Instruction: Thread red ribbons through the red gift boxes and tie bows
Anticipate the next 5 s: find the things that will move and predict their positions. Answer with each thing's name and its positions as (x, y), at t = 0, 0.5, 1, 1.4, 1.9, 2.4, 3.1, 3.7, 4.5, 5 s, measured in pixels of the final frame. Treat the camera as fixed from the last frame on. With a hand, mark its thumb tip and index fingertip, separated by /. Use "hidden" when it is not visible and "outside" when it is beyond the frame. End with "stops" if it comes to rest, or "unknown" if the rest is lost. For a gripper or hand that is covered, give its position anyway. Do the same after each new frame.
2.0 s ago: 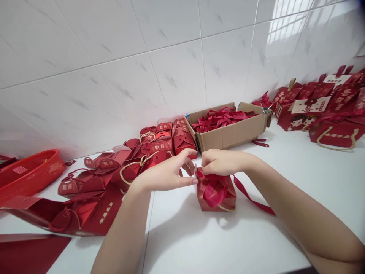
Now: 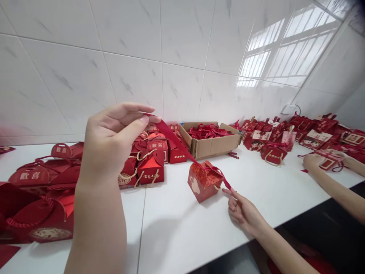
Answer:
small red patterned gift box: (204, 183) (205, 182) (205, 182) (205, 182) (205, 182) (205, 182) (208, 176) (209, 191) (207, 195) (211, 185)
red satin ribbon: (202, 168) (206, 168) (203, 168) (203, 168) (213, 166) (215, 164) (219, 151) (219, 167) (214, 176) (219, 163)
left hand: (149, 120)/(154, 112) (163, 127)/(157, 101) (167, 129)/(163, 105) (170, 130)/(166, 107) (170, 128)/(168, 107) (170, 124)/(139, 77) (199, 108)/(186, 91) (193, 114)/(192, 108) (189, 124)/(191, 121) (186, 115)/(192, 107)
right hand: (230, 189)/(223, 191) (229, 167)/(228, 166) unknown

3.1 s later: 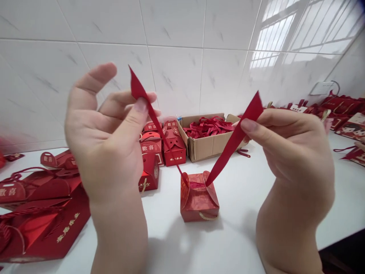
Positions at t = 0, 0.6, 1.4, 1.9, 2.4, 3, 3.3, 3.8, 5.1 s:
small red patterned gift box: (199, 199) (199, 225) (198, 224) (196, 223) (194, 227) (197, 225) (205, 227) (214, 232) (210, 232)
red satin ribbon: (197, 185) (196, 218) (196, 218) (192, 215) (191, 229) (199, 224) (209, 225) (224, 230) (220, 232)
left hand: (158, 105)/(122, 73) (150, 116)/(133, 106) (137, 138)/(135, 134) (129, 122)/(114, 107) (164, 123)/(167, 95) (183, 137)/(186, 107) (186, 134)/(186, 105) (192, 130)/(192, 119) (177, 126)/(174, 116)
right hand: (243, 125)/(240, 132) (237, 133)/(238, 141) (248, 147)/(263, 153) (257, 125)/(262, 128) (238, 122)/(240, 121) (251, 119)/(250, 118) (262, 117)/(264, 119) (288, 114)/(286, 116) (277, 122)/(285, 125)

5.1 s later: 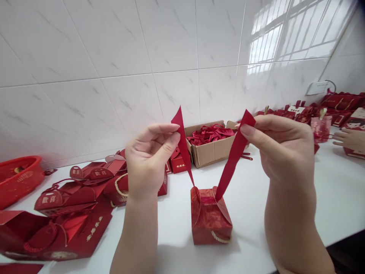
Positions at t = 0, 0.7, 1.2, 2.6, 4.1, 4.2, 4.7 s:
red satin ribbon: (208, 200) (207, 206) (206, 206) (201, 206) (200, 172) (200, 180) (206, 204)
left hand: (179, 137)/(176, 131) (187, 142)/(183, 137) (205, 149)/(207, 146) (198, 169)/(196, 177) (163, 173)/(160, 169) (153, 182)/(150, 177) (138, 227)/(139, 228)
right hand: (241, 129)/(244, 131) (234, 129)/(231, 130) (212, 146)/(203, 137) (213, 171)/(206, 179) (226, 163)/(219, 163) (238, 170)/(231, 168) (271, 204)/(268, 206)

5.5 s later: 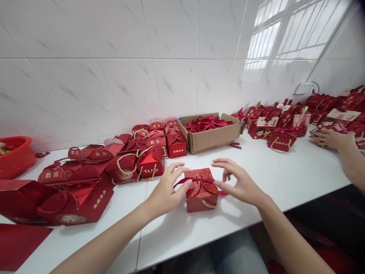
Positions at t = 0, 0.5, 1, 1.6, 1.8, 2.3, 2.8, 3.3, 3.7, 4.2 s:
red satin ribbon: (200, 180) (199, 182) (200, 179) (201, 183) (201, 184) (216, 179) (215, 171) (212, 175) (205, 177) (203, 175)
left hand: (187, 181)/(190, 176) (197, 186)/(200, 177) (188, 174)/(183, 182) (187, 178)/(181, 183) (187, 179)/(181, 183) (186, 189)/(204, 187) (209, 168)/(207, 166) (212, 167)/(211, 170) (198, 174)/(180, 178) (203, 175)/(188, 179)
right hand: (218, 181)/(213, 167) (203, 191)/(194, 172) (214, 178)/(214, 184) (217, 184)/(226, 192) (218, 186)/(228, 193) (224, 182)/(219, 179) (223, 176)/(215, 168) (211, 174)/(205, 173) (210, 175)/(208, 176) (205, 176)/(202, 177)

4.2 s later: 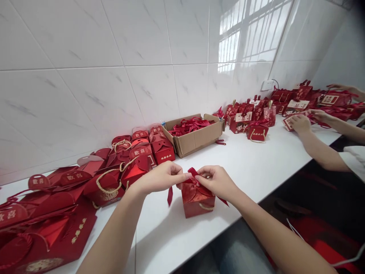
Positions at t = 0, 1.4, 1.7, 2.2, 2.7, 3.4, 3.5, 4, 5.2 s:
small red patterned gift box: (198, 197) (199, 193) (199, 193) (201, 190) (198, 193) stops
red satin ribbon: (193, 177) (194, 176) (195, 173) (198, 169) (198, 176) (199, 177) stops
left hand: (193, 177)/(178, 185) (192, 182)/(188, 176) (193, 178)/(190, 174) (194, 172)/(194, 170) (196, 176)/(196, 177) (191, 177)/(195, 178) (191, 177)/(195, 178) (192, 177)/(192, 173) (194, 175)/(193, 178)
right hand: (195, 178)/(193, 180) (198, 182)/(195, 179) (200, 177)/(196, 178) (198, 172)/(196, 178) (201, 176)/(196, 180) (211, 177)/(207, 172) (211, 180)/(208, 177) (206, 178)/(195, 179) (209, 178)/(201, 176)

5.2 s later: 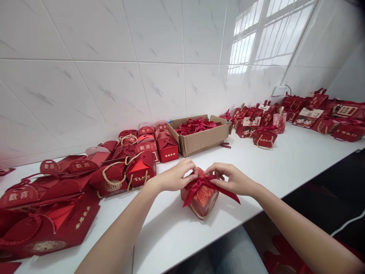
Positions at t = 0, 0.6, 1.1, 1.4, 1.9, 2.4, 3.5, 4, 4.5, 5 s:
small red patterned gift box: (200, 196) (199, 196) (199, 196) (200, 195) (199, 197) (199, 197) (201, 196) (203, 197) (206, 195) (230, 175)
red satin ribbon: (202, 180) (202, 180) (200, 184) (199, 184) (201, 186) (202, 187) (205, 183) (207, 184) (208, 182) (230, 163)
left hand: (198, 176)/(196, 178) (199, 179)/(197, 179) (201, 188)/(194, 179) (199, 188)/(187, 179) (203, 181)/(191, 180) (202, 181)/(189, 179) (206, 183)/(191, 181) (209, 183)/(192, 182) (200, 169)/(195, 175) (190, 168)/(192, 165)
right hand: (212, 180)/(205, 177) (208, 181)/(204, 178) (206, 183)/(199, 184) (209, 184)/(196, 186) (212, 189)/(197, 195) (215, 195)/(199, 199) (206, 167)/(215, 166) (208, 162)/(221, 164) (231, 177)/(228, 162) (229, 185)/(242, 165)

